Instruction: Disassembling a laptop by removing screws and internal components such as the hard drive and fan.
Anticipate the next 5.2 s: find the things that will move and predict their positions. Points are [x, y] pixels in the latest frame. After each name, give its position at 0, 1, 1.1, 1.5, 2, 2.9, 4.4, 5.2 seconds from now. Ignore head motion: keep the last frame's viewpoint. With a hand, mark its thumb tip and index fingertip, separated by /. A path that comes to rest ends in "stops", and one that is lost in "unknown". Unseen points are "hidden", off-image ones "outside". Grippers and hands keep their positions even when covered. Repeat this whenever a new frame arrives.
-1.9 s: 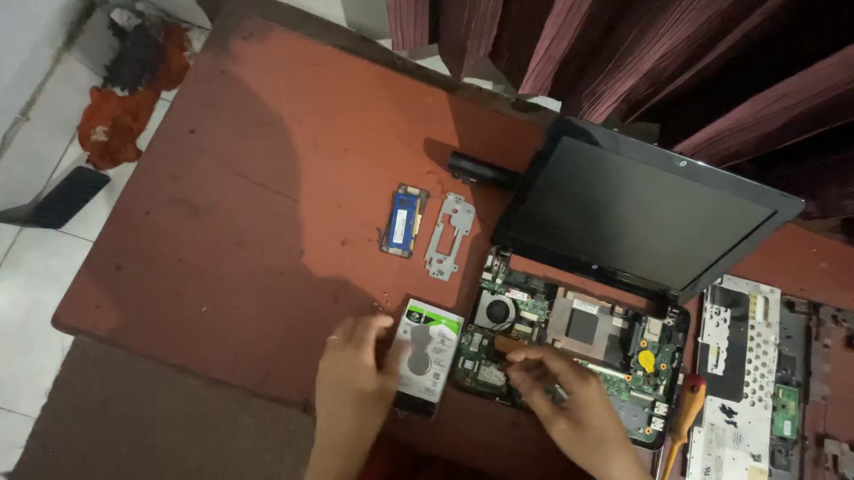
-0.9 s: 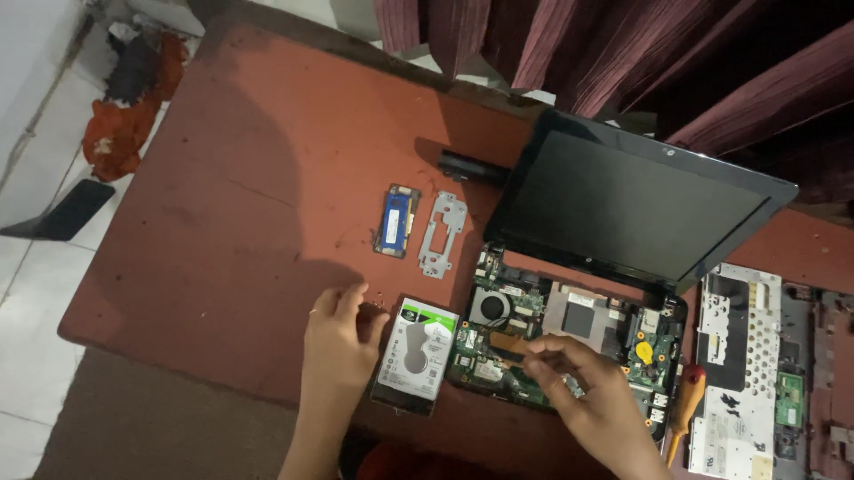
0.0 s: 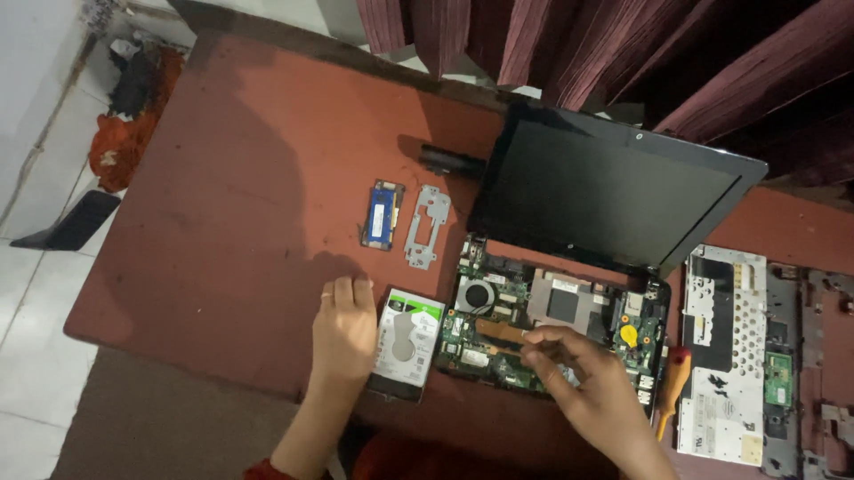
left hand: [363, 290]/[360, 285] [401, 396]/[418, 389] [402, 395]/[418, 391] [398, 394]/[414, 390] [404, 401]/[419, 391] [418, 392]/[359, 352] [423, 395]/[390, 353] [388, 383]/[378, 368]
right hand: [531, 360]/[525, 341] [542, 374]/[531, 352] [536, 377]/[527, 353] [509, 388]/[502, 358] [506, 384]/[500, 366] [407, 379]/[409, 360] [488, 354]/[486, 345] [493, 357]/[490, 345]

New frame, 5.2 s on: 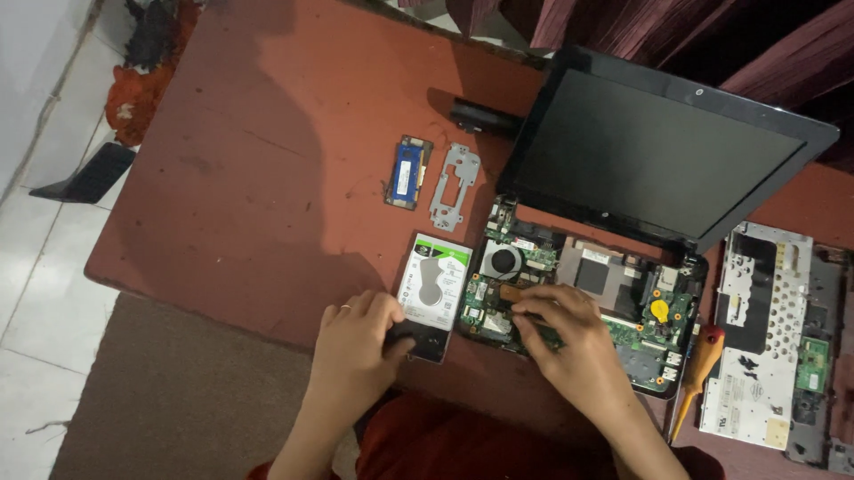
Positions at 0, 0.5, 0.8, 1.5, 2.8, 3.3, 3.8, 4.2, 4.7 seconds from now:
hard drive with white and green label: [428, 296] [428, 296] [428, 296] [428, 296] [330, 238] [348, 166] [362, 150] stops
left hand: [406, 343]/[397, 328] [379, 277]/[369, 281] [380, 255]/[380, 257] [424, 334]/[436, 329] [332, 297]/[334, 242] [345, 218]/[351, 170] [361, 205]/[366, 157] [470, 262]/[469, 190] [633, 326]/[637, 301]
right hand: [518, 322]/[515, 310] [521, 320]/[518, 303] [543, 311]/[540, 298] [566, 309]/[561, 292] [527, 327]/[515, 321] [537, 286]/[518, 285] [596, 290]/[575, 284] [714, 340]/[704, 310] [643, 332]/[650, 302]

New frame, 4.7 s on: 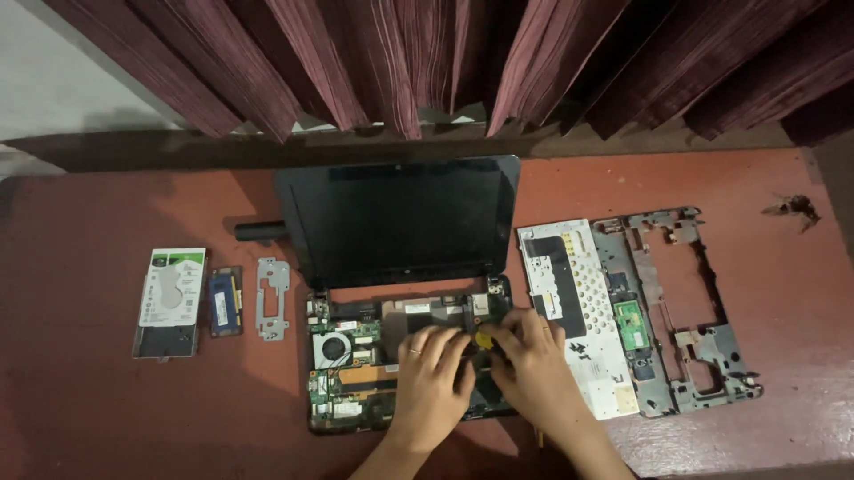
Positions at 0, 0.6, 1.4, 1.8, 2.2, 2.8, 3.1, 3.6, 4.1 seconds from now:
yellow coin cell battery: [483, 339] [483, 339] [487, 338] [486, 345] [497, 338] [447, 371] [301, 363] [167, 287] [169, 285]
left hand: [471, 361]/[466, 337] [470, 362]/[474, 353] [461, 369]/[471, 360] [457, 373]/[471, 359] [471, 371]/[471, 362] [421, 388]/[427, 361] [300, 370]/[307, 363] [163, 287]/[170, 291] [151, 292]/[157, 288]
right hand: [494, 357]/[487, 329] [500, 359]/[486, 319] [497, 351]/[503, 343] [492, 354]/[503, 364] [500, 355]/[510, 354] [450, 387]/[457, 392] [355, 416]/[358, 402] [329, 417]/[331, 411] [397, 380]/[396, 368]

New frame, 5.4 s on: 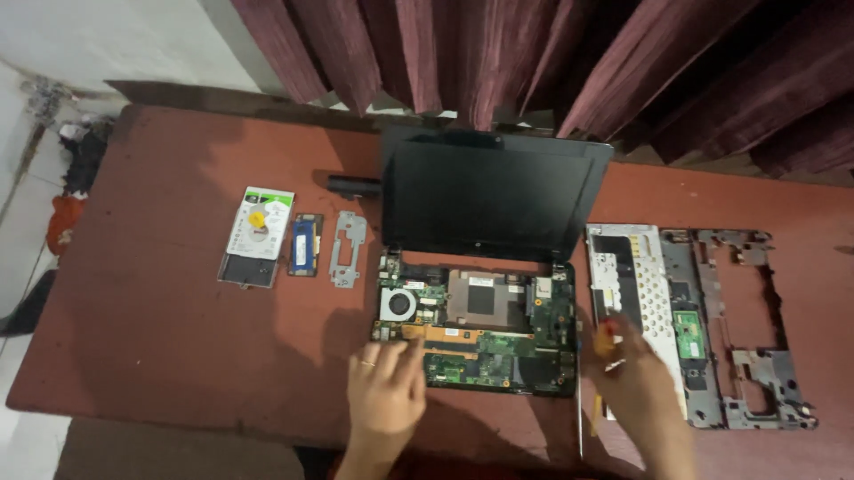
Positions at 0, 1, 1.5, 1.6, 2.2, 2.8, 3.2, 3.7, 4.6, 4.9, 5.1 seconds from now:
orange screwdriver with red cap: [604, 352] [430, 316] [427, 318] [431, 324] [411, 321] [417, 314] [414, 314] [408, 302] [417, 315] [424, 300] [422, 302]
left hand: [413, 362]/[420, 335] [407, 375]/[424, 341] [407, 367]/[422, 339] [406, 367]/[422, 339] [376, 291]/[408, 274] [412, 324]/[423, 301] [410, 326]/[420, 304] [411, 317]/[411, 305] [417, 327]/[417, 306] [422, 314]/[438, 295] [431, 314]/[418, 295]
right hand: [591, 363]/[602, 323] [435, 330]/[450, 304] [430, 333]/[443, 308] [433, 340]/[443, 320] [406, 318]/[397, 315] [403, 328]/[399, 306] [394, 337]/[399, 304] [399, 334]/[406, 291] [406, 341]/[412, 301] [428, 312]/[416, 282] [418, 310]/[423, 285]

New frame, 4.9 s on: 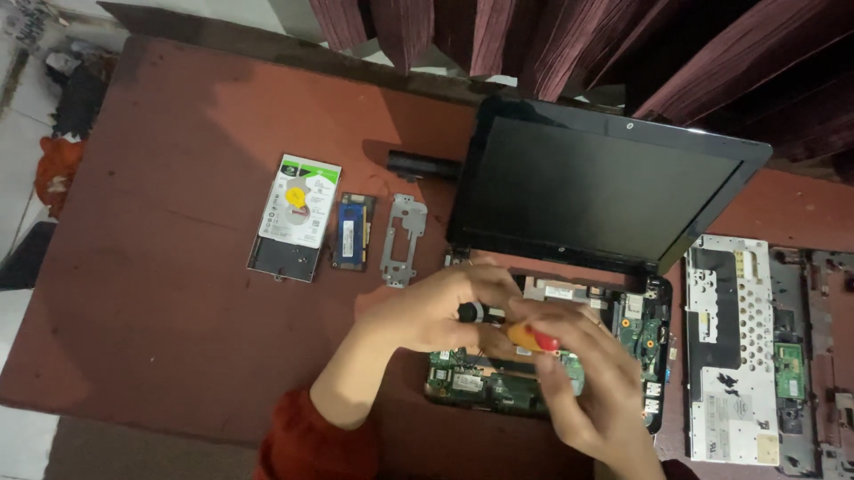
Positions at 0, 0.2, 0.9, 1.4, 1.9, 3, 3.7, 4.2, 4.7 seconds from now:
orange screwdriver with red cap: [524, 335] [522, 337] [529, 350] [559, 351] [557, 345] [513, 363] [495, 346] [517, 339] [547, 344]
left hand: [514, 348]/[536, 325] [530, 351]/[513, 324] [493, 351]/[500, 301] [460, 330]/[477, 323] [462, 332]/[478, 319] [458, 320]/[482, 321] [459, 319]/[489, 318] [448, 327]/[483, 323] [457, 331]/[476, 328]
right hand: [537, 356]/[527, 317] [523, 351]/[530, 319] [531, 366]/[525, 323] [563, 367]/[549, 344] [557, 361]/[547, 341] [531, 393]/[524, 393] [504, 371]/[505, 348] [519, 361]/[515, 332] [555, 371]/[573, 371]

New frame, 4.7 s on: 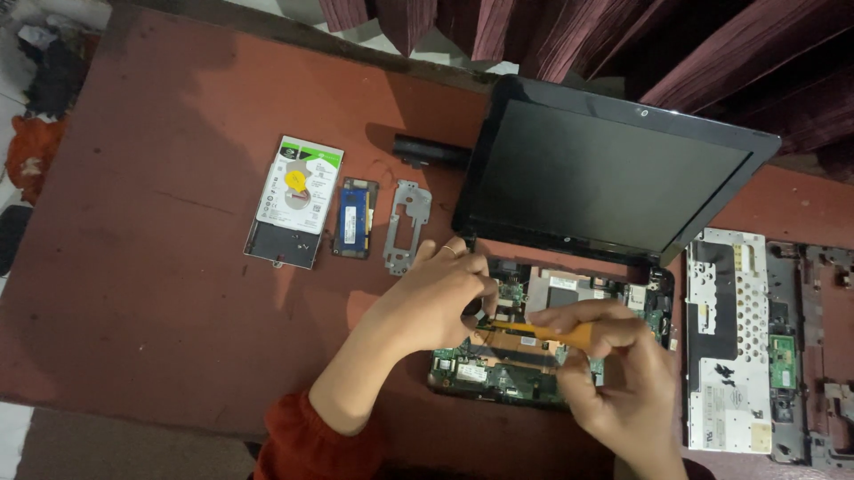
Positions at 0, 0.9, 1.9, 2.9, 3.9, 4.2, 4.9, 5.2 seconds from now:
orange screwdriver with red cap: [563, 333] [562, 328] [570, 330] [559, 293] [488, 287] [481, 285] [500, 296] [485, 310]
left hand: [463, 322]/[482, 319] [468, 322]/[483, 319] [480, 331]/[485, 321] [327, 291]/[334, 287] [306, 297]/[317, 283] [284, 301]/[301, 285] [499, 300]/[507, 288] [516, 286]/[539, 259]
right hand: [570, 361]/[591, 360] [567, 351]/[588, 346] [576, 352]/[602, 352] [553, 305]/[605, 262] [482, 307]/[499, 288] [482, 318]/[475, 306] [496, 327]/[485, 283] [469, 357]/[463, 296]

